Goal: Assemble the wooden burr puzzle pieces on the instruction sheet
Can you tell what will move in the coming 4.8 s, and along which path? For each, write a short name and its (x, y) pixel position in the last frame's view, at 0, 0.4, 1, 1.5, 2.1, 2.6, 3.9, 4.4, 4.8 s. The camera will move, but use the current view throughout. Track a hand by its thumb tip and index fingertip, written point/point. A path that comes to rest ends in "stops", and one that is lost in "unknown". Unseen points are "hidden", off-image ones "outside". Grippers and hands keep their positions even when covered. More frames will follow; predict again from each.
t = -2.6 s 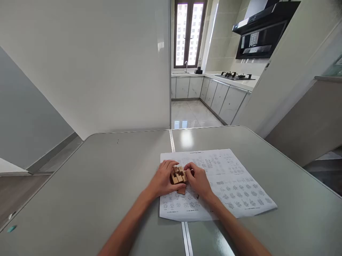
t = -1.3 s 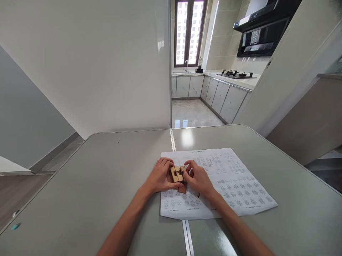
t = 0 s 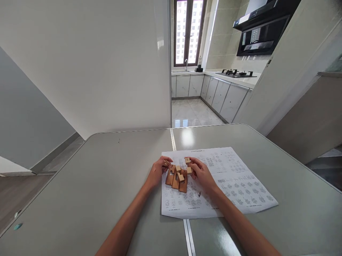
notched wooden block: (165, 166) (158, 163) (157, 160) (163, 163) (174, 162) (177, 164) (177, 168) stops
left hand: (165, 157)/(172, 163) (152, 152)/(163, 167) (152, 151)/(163, 166) (167, 157)/(169, 150) (184, 173)/(177, 157) (186, 176)/(180, 158) (188, 181)/(183, 161) stops
right hand: (190, 164)/(185, 161) (187, 166)/(184, 163) (187, 166)/(185, 161) (187, 163)/(187, 161) (190, 160)/(193, 170) (188, 162)/(183, 166) (185, 165)/(186, 169) (185, 164)/(189, 171) (186, 163)/(191, 171)

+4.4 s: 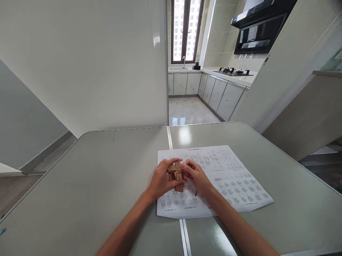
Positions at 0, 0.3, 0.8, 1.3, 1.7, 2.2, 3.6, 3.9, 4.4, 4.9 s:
notched wooden block: (173, 169) (174, 168) (172, 162) (164, 156) (167, 155) (169, 157) (171, 162) stops
notched wooden block: (178, 166) (179, 165) (173, 158) (163, 152) (166, 152) (168, 153) (172, 157) stops
notched wooden block: (176, 175) (176, 175) (176, 175) (175, 172) (180, 166) (180, 163) stops
left hand: (185, 182)/(180, 160) (185, 181)/(179, 161) (179, 170)/(172, 157) (168, 159)/(164, 153) (174, 163)/(165, 152) (176, 166)/(167, 152) (179, 170)/(172, 157) (176, 167)/(169, 156) (176, 168)/(172, 158) (178, 170)/(171, 156)
right hand: (182, 163)/(185, 170) (183, 162)/(187, 170) (183, 160)/(182, 163) (175, 179)/(178, 174) (179, 169)/(178, 167) (183, 166)/(178, 160) (182, 167)/(179, 162) (181, 166)/(178, 163) (180, 170)/(176, 166) (182, 165)/(180, 161)

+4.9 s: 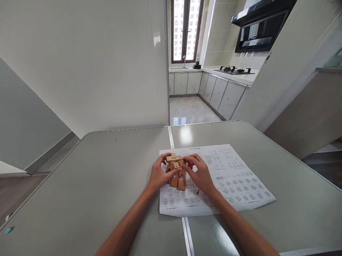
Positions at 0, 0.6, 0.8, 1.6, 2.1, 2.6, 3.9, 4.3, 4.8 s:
notched wooden block: (173, 159) (173, 166) (173, 166) (175, 166) (176, 166) (200, 147) (230, 150) stops
left hand: (179, 168)/(173, 155) (183, 174)/(177, 158) (184, 176)/(178, 158) (183, 175)/(178, 156) (184, 176)/(178, 157) (177, 163)/(173, 153) (172, 159)/(172, 156) stops
right hand: (183, 164)/(181, 160) (183, 166)/(179, 162) (183, 166)/(179, 161) (185, 161)/(183, 167) (185, 160)/(185, 169) (202, 151)/(201, 150) (226, 151)/(226, 148) (226, 149)/(224, 148) (219, 148)/(219, 148)

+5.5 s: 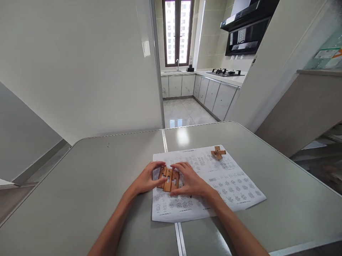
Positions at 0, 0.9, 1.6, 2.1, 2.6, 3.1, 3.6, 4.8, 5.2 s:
flat slotted wooden plank: (162, 177) (162, 176) (162, 174) (161, 171) (164, 168) (163, 168) (163, 170) (169, 178) (169, 178)
flat slotted wooden plank: (168, 180) (168, 180) (172, 173) (172, 172) (173, 166) (172, 167) (171, 169) (164, 178) (163, 178)
left hand: (165, 179)/(166, 165) (162, 188)/(164, 165) (164, 182)/(158, 173) (161, 175)/(160, 174) (161, 169)/(161, 178) (157, 166)/(154, 176) (158, 167)/(154, 178) (163, 171)/(166, 180) (162, 171)/(165, 180)
right hand: (171, 196)/(169, 168) (173, 187)/(170, 164) (169, 183)/(171, 163) (170, 181)/(173, 162) (170, 177)/(176, 159) (169, 180)/(174, 158) (169, 182)/(170, 158) (164, 194)/(164, 166) (163, 195)/(164, 165)

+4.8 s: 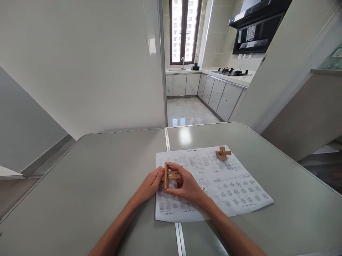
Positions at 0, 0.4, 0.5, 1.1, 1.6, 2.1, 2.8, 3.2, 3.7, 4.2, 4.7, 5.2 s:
flat slotted wooden plank: (172, 176) (171, 176) (171, 173) (162, 163) (161, 161) (156, 156) (160, 155) (166, 158) (167, 159) (167, 159) (170, 161) (170, 160)
flat slotted wooden plank: (166, 176) (166, 176) (165, 175) (157, 167) (157, 166) (153, 160) (159, 161) (163, 164) (163, 163) (162, 164) (165, 164) (167, 165)
flat slotted wooden plank: (180, 183) (180, 183) (180, 183) (177, 179) (173, 176) (168, 171) (170, 163) (169, 165) (166, 173) stops
left hand: (165, 169)/(168, 178) (164, 169)/(167, 178) (163, 169)/(165, 178) (154, 162)/(158, 170) (155, 162)/(154, 172) (151, 159)/(151, 168) (158, 163)/(161, 165) (163, 166)/(166, 171) (164, 167)/(168, 170) (165, 169)/(168, 170) (166, 171)/(171, 175) (165, 171)/(170, 163)
right hand: (166, 192)/(167, 165) (165, 193)/(167, 163) (165, 194)/(168, 160) (177, 174)/(180, 171) (174, 178)/(175, 173) (173, 173)/(171, 172) (180, 166)/(175, 167) (178, 170)/(174, 171) (175, 174)/(168, 168) (175, 172)/(172, 168) (176, 170)/(173, 168) (175, 171)/(175, 176)

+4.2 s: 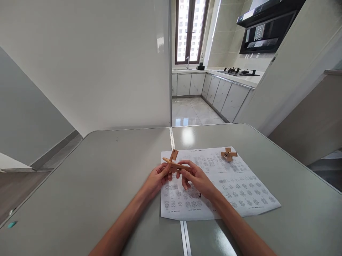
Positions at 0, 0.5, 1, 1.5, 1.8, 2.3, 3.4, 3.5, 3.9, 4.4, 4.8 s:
flat slotted wooden plank: (173, 157) (176, 159) (176, 158) (177, 160) (177, 160) (178, 160) (178, 160) (179, 160) (178, 160) (178, 160) (180, 162)
flat slotted wooden plank: (168, 161) (171, 161) (173, 162) (172, 164) (172, 165) (172, 165) (174, 165) (174, 165) (173, 166) (174, 166) (177, 170)
left hand: (171, 167)/(174, 167) (172, 168)/(176, 173) (171, 168)/(175, 161) (172, 170)/(173, 157) (173, 172)/(173, 157) (172, 169)/(172, 155) (170, 168)/(172, 156) (170, 168)/(172, 156) (171, 169)/(173, 155) (170, 170)/(172, 154) (172, 171)/(175, 156)
right hand: (181, 170)/(178, 166) (182, 168)/(178, 166) (181, 168)/(181, 174) (182, 172)/(181, 176) (180, 175)/(180, 178) (181, 172)/(179, 176) (181, 173)/(184, 179) (181, 173)/(182, 180) (180, 174)/(180, 180) (180, 174)/(181, 180) (181, 171)/(179, 177)

